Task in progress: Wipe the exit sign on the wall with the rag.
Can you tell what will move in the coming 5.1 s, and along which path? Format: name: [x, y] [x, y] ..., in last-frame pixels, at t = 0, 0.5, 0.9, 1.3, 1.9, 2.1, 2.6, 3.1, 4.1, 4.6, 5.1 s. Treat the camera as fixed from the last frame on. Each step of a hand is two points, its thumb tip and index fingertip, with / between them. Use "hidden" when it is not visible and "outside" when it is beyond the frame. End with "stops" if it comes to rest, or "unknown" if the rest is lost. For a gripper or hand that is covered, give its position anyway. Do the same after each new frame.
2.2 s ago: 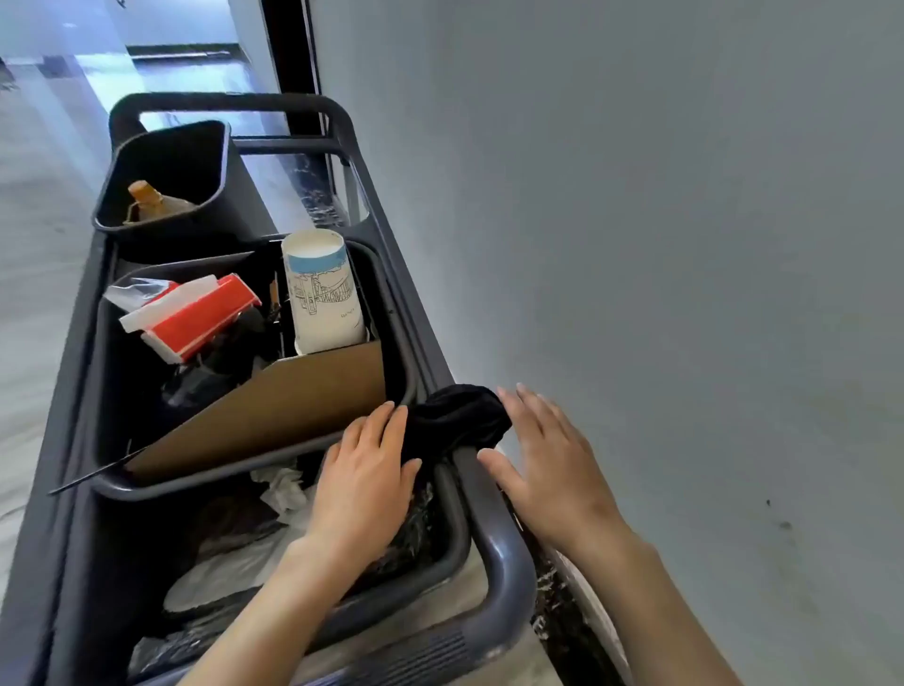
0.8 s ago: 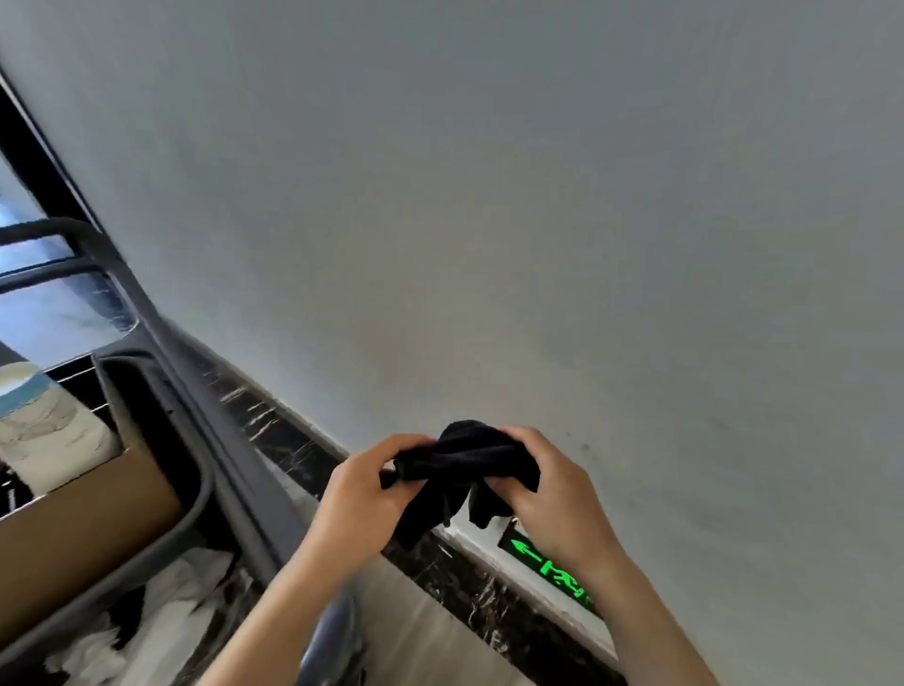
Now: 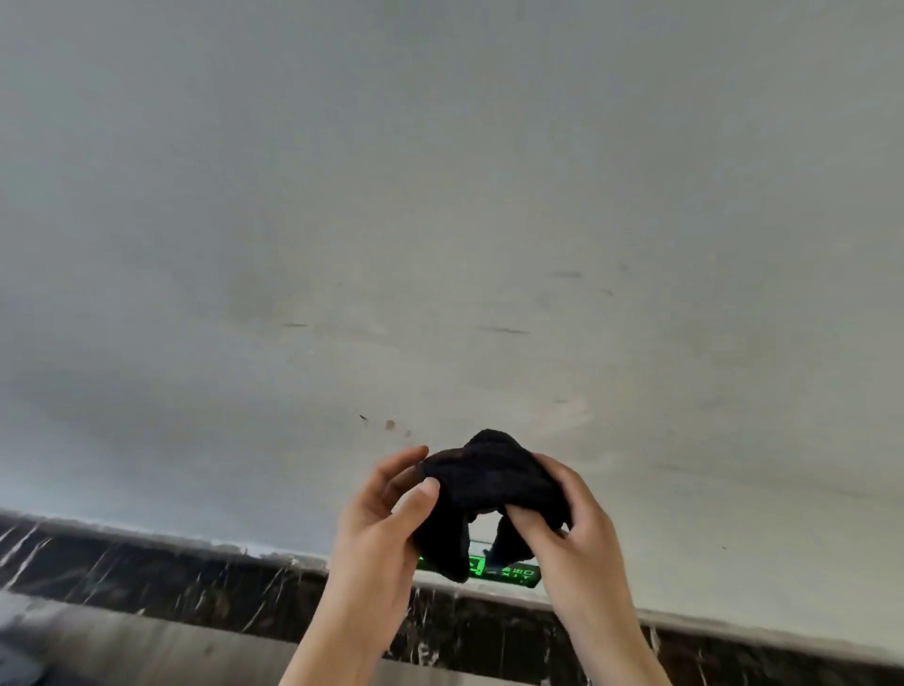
black rag: [487, 484] [477, 545] [480, 575] [489, 592] [461, 575] [415, 542] [408, 542] [459, 552] [508, 613] [562, 600] [544, 581]
left hand: [433, 496]/[437, 463] [459, 549]/[460, 542] [459, 574]/[467, 569] [439, 528]/[447, 509] [468, 485]/[495, 473] stops
right hand: [509, 503]/[517, 460] [473, 553]/[485, 524] [472, 576]/[491, 553] [498, 597]/[499, 557] [446, 580]/[466, 551] [414, 565]/[418, 532] [392, 576]/[401, 534] [454, 578]/[464, 542] [519, 611]/[522, 597] [566, 604]/[581, 588] [535, 573]/[559, 562]

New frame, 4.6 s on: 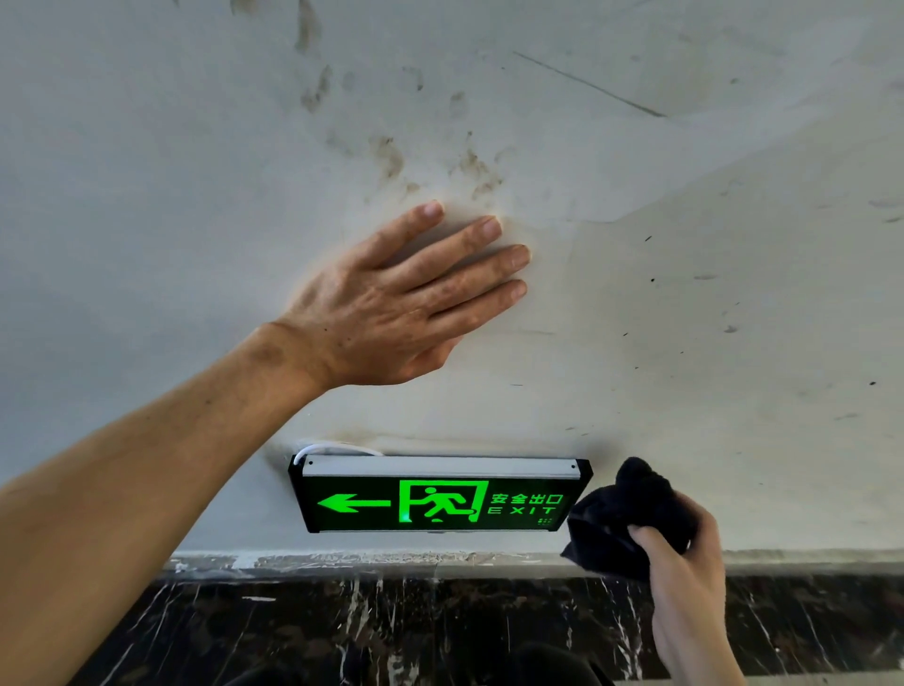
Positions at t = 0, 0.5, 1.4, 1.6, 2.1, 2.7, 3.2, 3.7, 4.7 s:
black rag: [626, 519] [588, 498] [567, 573] [544, 584] [486, 563] [408, 572] [333, 578] [304, 609] [551, 516]
right hand: [630, 528]/[657, 491] [568, 493]/[609, 463] [562, 562]/[567, 534] [553, 570]/[565, 554] [498, 552]/[505, 530] [415, 570]/[425, 536] [344, 575]/[353, 541] [320, 615]/[309, 563] [544, 521]/[582, 496]

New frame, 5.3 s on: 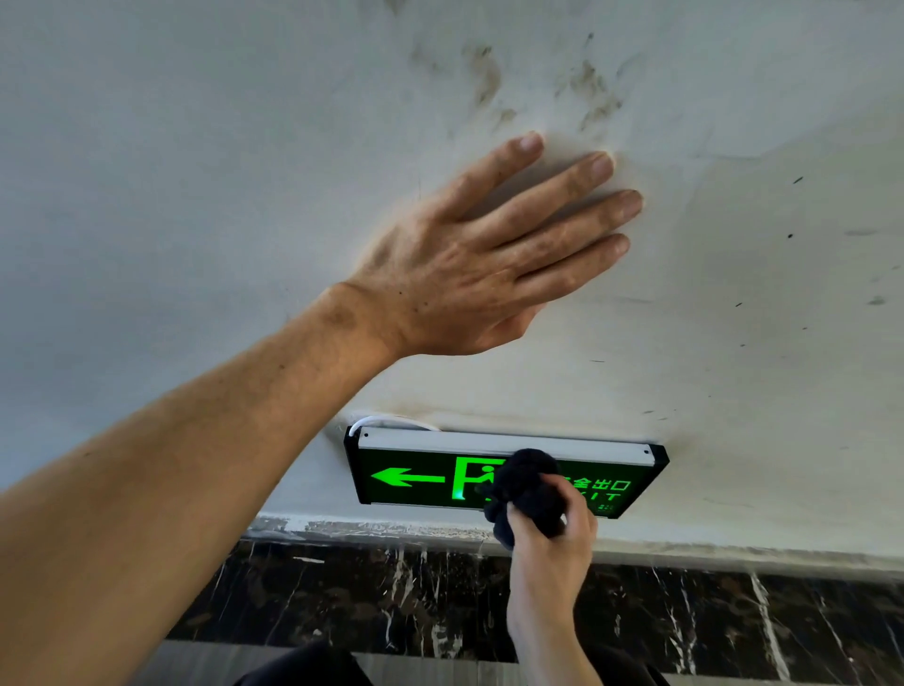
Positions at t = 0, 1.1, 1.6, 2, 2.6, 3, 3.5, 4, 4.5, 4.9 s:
black rag: [524, 494] [358, 484] [364, 507] [374, 512] [494, 515] [586, 524] [607, 516] [650, 508] [594, 525] [468, 549]
left hand: [545, 250]/[616, 199] [540, 251]/[613, 205] [540, 248]/[613, 203] [539, 248]/[613, 202] [542, 248]/[613, 200] [543, 248]/[611, 200] [542, 249]/[612, 203] [548, 300]/[630, 221] [560, 500]/[582, 443] [469, 542]/[466, 473]
right hand: [500, 498]/[531, 472] [344, 501]/[358, 471] [357, 522]/[372, 496] [374, 525]/[390, 505] [493, 533]/[517, 508] [580, 540]/[608, 514] [606, 522]/[636, 497] [651, 509]/[697, 481] [601, 516]/[628, 470] [492, 493]/[499, 454]

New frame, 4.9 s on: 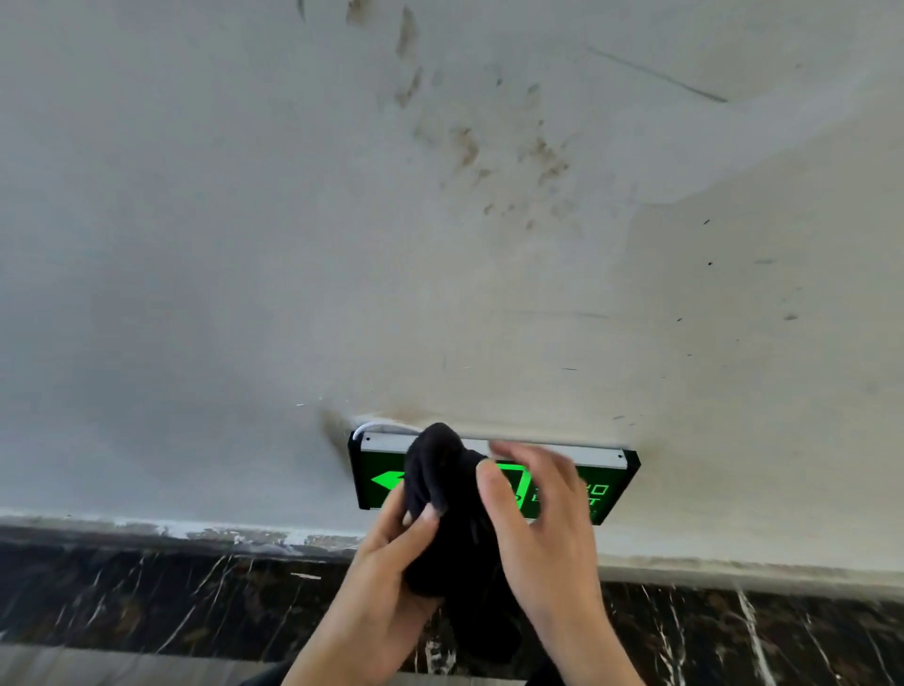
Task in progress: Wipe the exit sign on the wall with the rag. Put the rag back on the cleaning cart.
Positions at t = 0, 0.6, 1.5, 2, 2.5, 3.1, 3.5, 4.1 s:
black rag: [455, 523] [299, 470] [335, 469] [347, 502] [420, 589] [429, 540] [465, 512] [543, 368]
left hand: [456, 519]/[455, 464] [293, 479]/[269, 445] [336, 492]/[330, 458] [340, 528]/[348, 487] [400, 599]/[409, 564] [421, 520]/[431, 503] [467, 480]/[473, 460] [502, 456]/[515, 410]
right hand: [475, 471]/[482, 443] [468, 300]/[485, 228] [470, 298]/[486, 222] [469, 298]/[484, 225] [468, 295]/[484, 223] [485, 323]/[504, 243] [489, 480]/[484, 422] [642, 297]/[609, 293]

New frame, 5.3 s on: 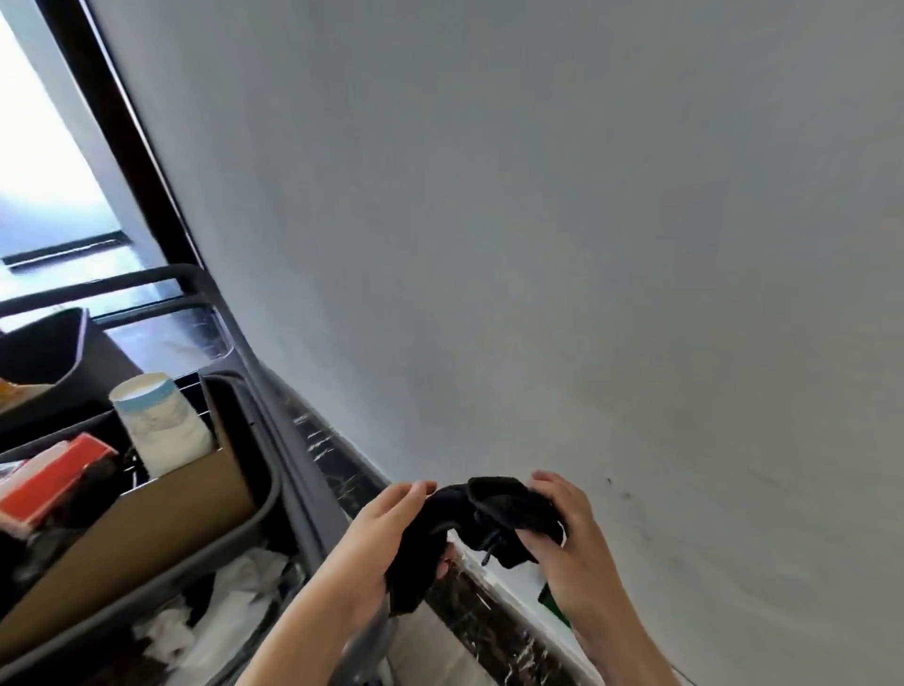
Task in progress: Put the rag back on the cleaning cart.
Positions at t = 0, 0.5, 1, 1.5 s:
black rag: [473, 523] [306, 516] [279, 504] [328, 513]
left hand: [423, 487]/[446, 497] [287, 535]/[299, 496] [249, 520]/[250, 485] [288, 538]/[292, 526]
right hand: [503, 527]/[502, 498] [326, 489]/[336, 457] [326, 464]/[319, 457] [365, 509]/[364, 497]

